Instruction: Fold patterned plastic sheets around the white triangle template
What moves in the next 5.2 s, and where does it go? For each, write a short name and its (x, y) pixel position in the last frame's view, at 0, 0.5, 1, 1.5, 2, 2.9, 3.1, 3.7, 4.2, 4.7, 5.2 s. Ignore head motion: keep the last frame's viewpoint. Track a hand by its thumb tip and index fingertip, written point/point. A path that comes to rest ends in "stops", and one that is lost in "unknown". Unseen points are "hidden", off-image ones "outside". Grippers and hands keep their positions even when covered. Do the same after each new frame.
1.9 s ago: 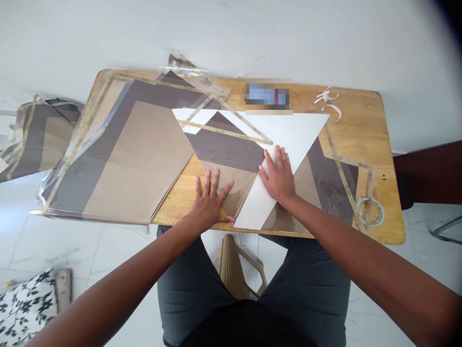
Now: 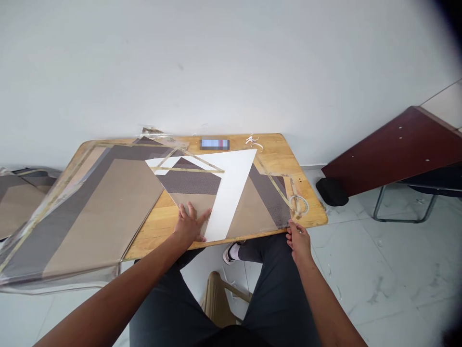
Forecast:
left hand: (203, 242)/(208, 210) (204, 242)/(208, 210) (205, 243)/(209, 211) (207, 246)/(211, 212) (209, 246)/(205, 211) (209, 244)/(209, 216) (209, 245)/(211, 217) (209, 245)/(209, 215) (208, 245)/(210, 213) (207, 220)/(208, 210) (202, 197)/(196, 187)
right hand: (289, 220)/(293, 225) (297, 212)/(293, 213) (286, 190)/(289, 204) (195, 171)/(199, 179) (194, 178)/(198, 182) (194, 179)/(197, 183) (194, 179)/(197, 183) (192, 179)/(196, 184) (193, 187)/(195, 188) (223, 233)/(216, 227) (254, 225)/(256, 209)

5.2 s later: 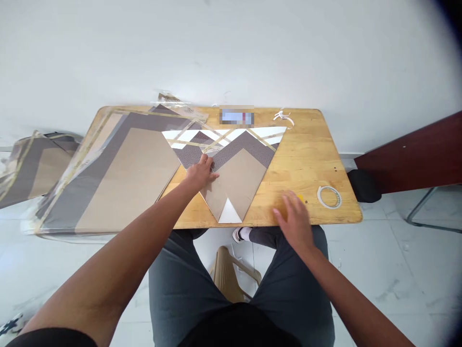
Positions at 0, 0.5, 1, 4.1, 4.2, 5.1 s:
yellow plastic scraper: (300, 200) (284, 218) (224, 194) (204, 223) (212, 236) (241, 244)
right hand: (274, 211)/(278, 194) (292, 227)/(283, 212) (230, 198)/(221, 190) (217, 226)/(202, 217) (224, 240)/(209, 231) (256, 244)/(242, 237)

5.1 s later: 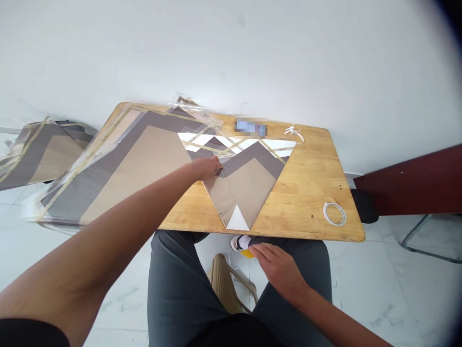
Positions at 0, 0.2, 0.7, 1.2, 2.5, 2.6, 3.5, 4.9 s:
brown patterned plastic sheet: (238, 179) (239, 180) (239, 180) (240, 181) (246, 198) (249, 198) (295, 150) (244, 203)
white triangle template: (237, 219) (237, 219) (237, 219) (238, 217) (250, 187) (253, 188) (245, 174) (184, 174)
yellow plastic scraper: (248, 253) (273, 210) (294, 211) stops
left hand: (214, 173)/(224, 169) (218, 173)/(223, 168) (213, 227)/(216, 220) (232, 221)/(223, 218) (235, 247)/(243, 238) (238, 245)/(246, 237) (336, 134)/(310, 135) (231, 248)/(237, 242)
right hand: (263, 253)/(250, 244) (282, 219)/(273, 208) (282, 221)/(282, 209) (257, 229)/(255, 218) (273, 248)/(266, 231) (280, 245)/(271, 231) unknown

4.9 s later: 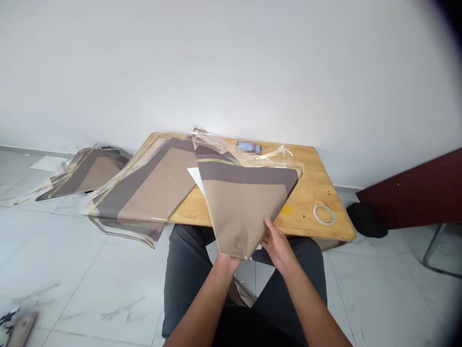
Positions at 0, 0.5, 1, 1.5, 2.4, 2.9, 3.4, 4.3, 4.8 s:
brown patterned plastic sheet: (242, 198) (247, 206) (242, 206) (244, 205) (249, 189) (274, 186) (330, 199) (326, 193) (333, 196)
white triangle template: (198, 178) (244, 173) (244, 173) (244, 173) (244, 173) (244, 173) (241, 195) (234, 192) (236, 188)
white tape roll: (324, 214) (324, 214) (324, 214) (324, 214) (293, 209) (276, 212) (258, 214) (247, 210) (244, 209)
left hand: (231, 226)/(236, 227) (234, 245)/(235, 244) (233, 251)/(233, 252) (228, 242)/(229, 241) (223, 204)/(228, 198) (236, 219)/(239, 214) (257, 227)/(262, 223) (229, 222)/(233, 208) (245, 238)/(247, 213)
right hand: (268, 218)/(264, 221) (267, 226)/(271, 223) (259, 252)/(259, 256) (259, 251)/(257, 258) (294, 220)/(291, 217) (274, 209)/(273, 207) (341, 232)/(346, 229) (317, 233)/(316, 244) (313, 236)/(312, 244)

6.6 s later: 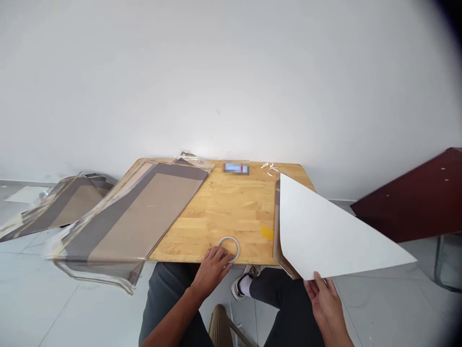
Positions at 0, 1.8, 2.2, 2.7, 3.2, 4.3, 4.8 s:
white tape roll: (229, 250) (227, 254) (227, 254) (225, 262) (222, 277) (244, 303) (250, 322)
brown patterned plastic sheet: (137, 214) (141, 216) (178, 236) (183, 232) (185, 227) (184, 220) (184, 220)
left hand: (231, 266)/(234, 259) (169, 223)/(173, 213) (195, 262)/(206, 249) (195, 264)/(203, 247) (190, 253)/(199, 243) (234, 297)/(240, 286) (243, 309)/(241, 316)

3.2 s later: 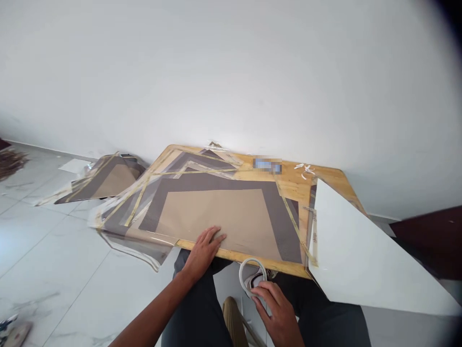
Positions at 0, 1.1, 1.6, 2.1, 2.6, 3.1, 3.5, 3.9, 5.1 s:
white tape roll: (253, 277) (280, 311) (285, 331) (347, 254) stops
brown patterned plastic sheet: (215, 218) (216, 210) (216, 210) (214, 208) (209, 207) (213, 202) (213, 202) (214, 202) (216, 198)
left hand: (218, 244)/(227, 236) (270, 302)/(276, 292) (279, 317)/(275, 323) (264, 242)/(269, 242) (276, 198)/(282, 199) (286, 200)/(296, 199) (285, 202)/(295, 203) (282, 198)/(292, 203) (287, 197)/(289, 202)
right hand: (256, 298)/(251, 292) (286, 343)/(280, 336) outside/(280, 323) (344, 260)/(339, 250) (305, 218)/(295, 211) (301, 215)/(291, 206) (300, 217)/(290, 208) (297, 219)/(295, 222) (280, 237)/(269, 227)

